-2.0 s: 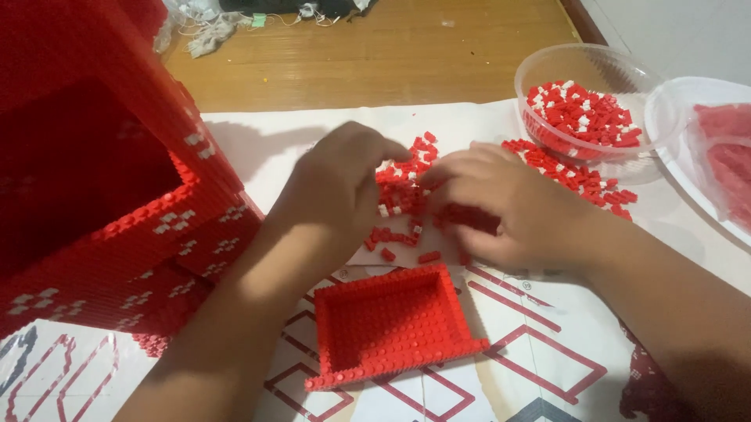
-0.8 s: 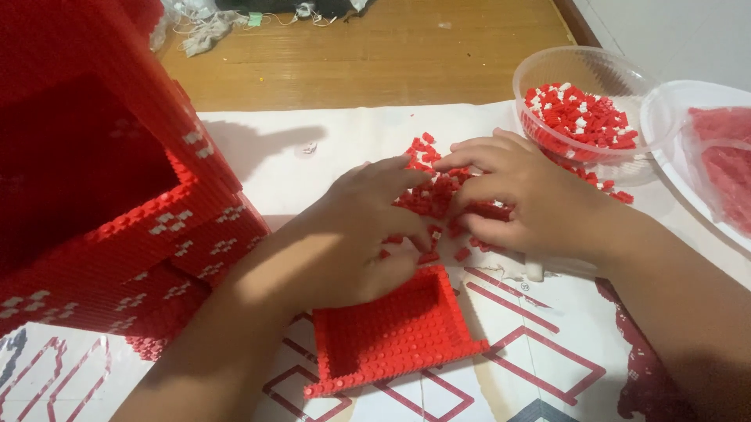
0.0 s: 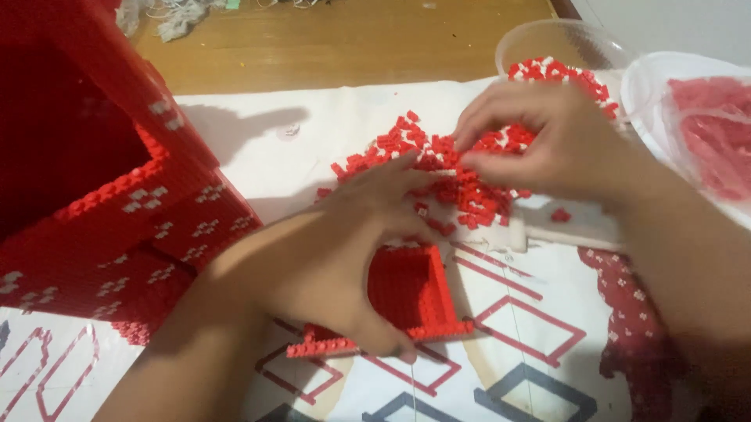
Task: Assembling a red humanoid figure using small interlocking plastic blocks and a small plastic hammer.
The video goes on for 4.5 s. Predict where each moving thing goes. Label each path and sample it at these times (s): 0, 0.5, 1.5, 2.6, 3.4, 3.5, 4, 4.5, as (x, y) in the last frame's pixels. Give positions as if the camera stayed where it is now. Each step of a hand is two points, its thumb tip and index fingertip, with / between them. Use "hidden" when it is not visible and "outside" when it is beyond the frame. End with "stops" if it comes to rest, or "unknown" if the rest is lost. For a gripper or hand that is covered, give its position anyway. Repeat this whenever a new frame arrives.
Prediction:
red block drawer with white flowers: (393, 299) (382, 306) stops
tiny red block: (459, 161) (479, 323) (470, 323) (467, 322) (461, 327) (463, 320) (466, 325) (459, 325)
left hand: (407, 360)/(452, 259) (424, 342)/(467, 246) (414, 366)/(461, 270) (416, 364)/(459, 266) (414, 364)/(461, 275) (412, 366)/(458, 280) (414, 362)/(460, 265) (416, 361)/(461, 270)
right hand: (467, 161)/(458, 156) (491, 334)/(490, 329) (481, 330)/(478, 312) (475, 333)/(477, 314) (468, 337)/(463, 317) (510, 340)/(495, 349) (519, 363)/(481, 322) (483, 343)/(509, 366)

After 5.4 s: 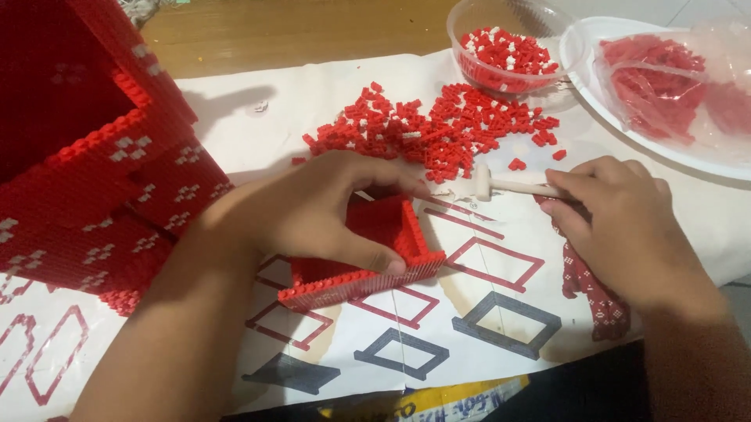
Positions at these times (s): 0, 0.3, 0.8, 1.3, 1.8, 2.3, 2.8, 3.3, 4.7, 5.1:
red block drawer with white flowers: (359, 251) (361, 253) (357, 254) (360, 252) (363, 248) (359, 250) (364, 271) (370, 268) (371, 268) (85, 210)
small white plastic hammer: (534, 189) (543, 187) (492, 253) (524, 221) (523, 195) (531, 203) (551, 224) stops
left hand: (395, 274)/(432, 200) (397, 278)/(433, 206) (398, 277)/(430, 206) (396, 274)/(427, 207) (386, 199)/(423, 189) (392, 201)/(422, 169) (406, 230)/(435, 208) (400, 221)/(431, 207) (395, 152)/(429, 187) (416, 169)/(431, 191)
right hand: (548, 205)/(547, 180) (566, 200)/(577, 189) (538, 269)/(523, 245) (564, 230)/(553, 219) (533, 212)/(532, 170) (407, 274)/(402, 190) (381, 306)/(383, 225) (391, 311)/(390, 202) (462, 313)/(468, 181) (230, 193)/(176, 81)

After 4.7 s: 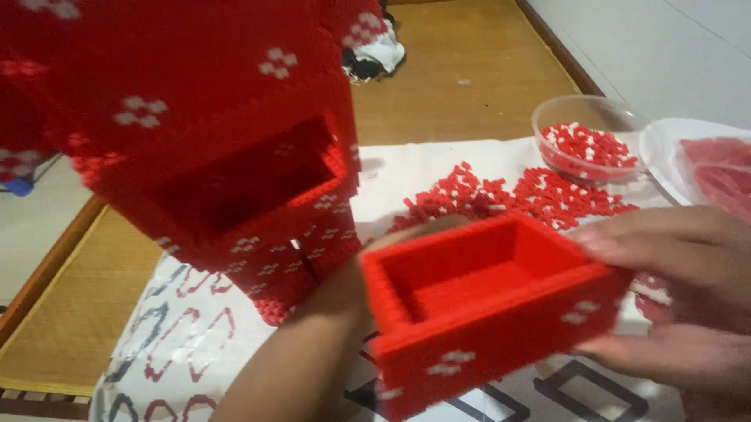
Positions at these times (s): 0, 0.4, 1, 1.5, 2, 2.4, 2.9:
red block drawer with white flowers: (487, 307) (306, 235) (281, 198) (268, 189) (271, 189) (269, 183) (170, 184)
left hand: (500, 221)/(518, 252) (499, 235)/(509, 256) (503, 253)/(506, 270) (478, 289)/(476, 306) (486, 261)/(473, 293) (476, 254)/(468, 283) (484, 253)/(477, 269)
right hand: (553, 363)/(570, 251) (396, 237)/(398, 169) (366, 201)/(373, 127) (351, 205)/(360, 122) (333, 211)/(344, 119) (340, 209)/(312, 188) (526, 234)/(515, 185)

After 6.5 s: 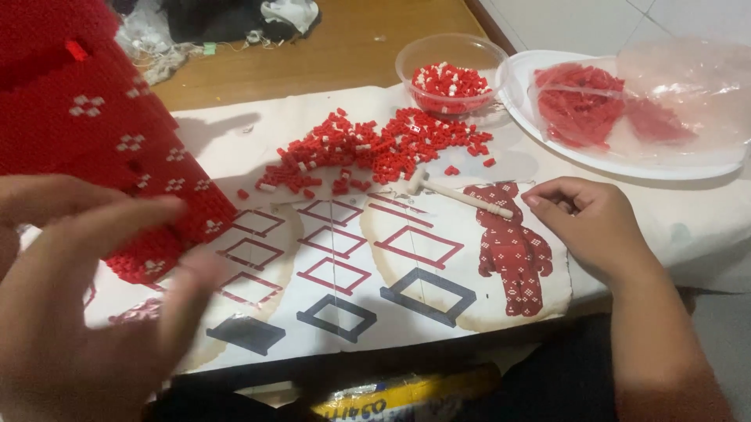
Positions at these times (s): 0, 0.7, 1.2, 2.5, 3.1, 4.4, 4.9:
left hand: (221, 256)/(152, 204) (9, 174)/outside outside (48, 146)/outside (45, 145)/outside (38, 147)/outside (138, 193)/(5, 124)

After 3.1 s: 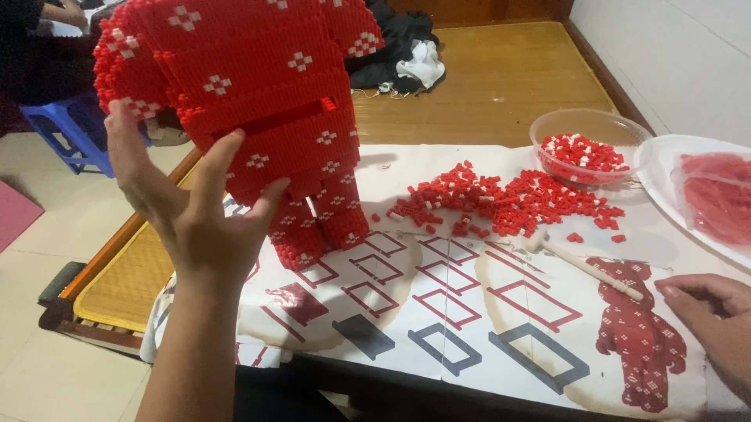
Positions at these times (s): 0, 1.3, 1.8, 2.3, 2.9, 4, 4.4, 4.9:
left hand: (278, 160)/(230, 135) (276, 161)/(223, 134) (322, 204)/(276, 146) (306, 207)/(261, 156) (267, 190)/(221, 158) (315, 197)/(265, 138) (306, 188)/(264, 132) (303, 189)/(263, 131)

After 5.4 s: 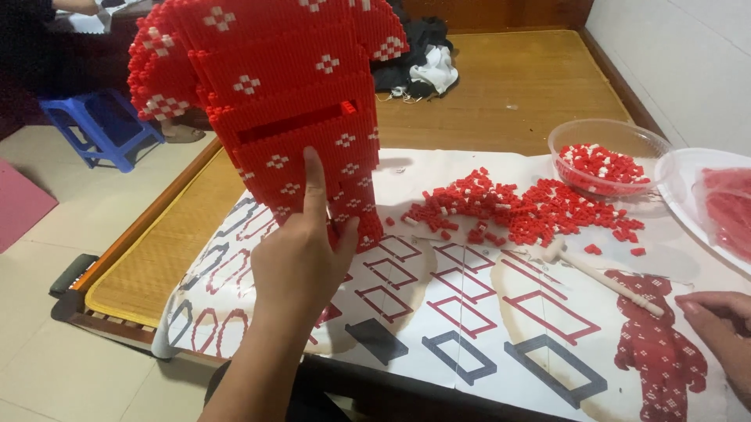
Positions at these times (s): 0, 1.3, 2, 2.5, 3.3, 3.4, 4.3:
red block drawer with white flowers: (305, 143) (305, 143) (307, 142) (315, 149) (334, 185) (358, 195) (469, 268)
left hand: (356, 223)/(309, 157) (301, 184)/(282, 154) (286, 187)/(237, 147) (290, 194)/(254, 153) (323, 239)/(284, 209) (334, 255)/(301, 225) (432, 308)/(415, 253)

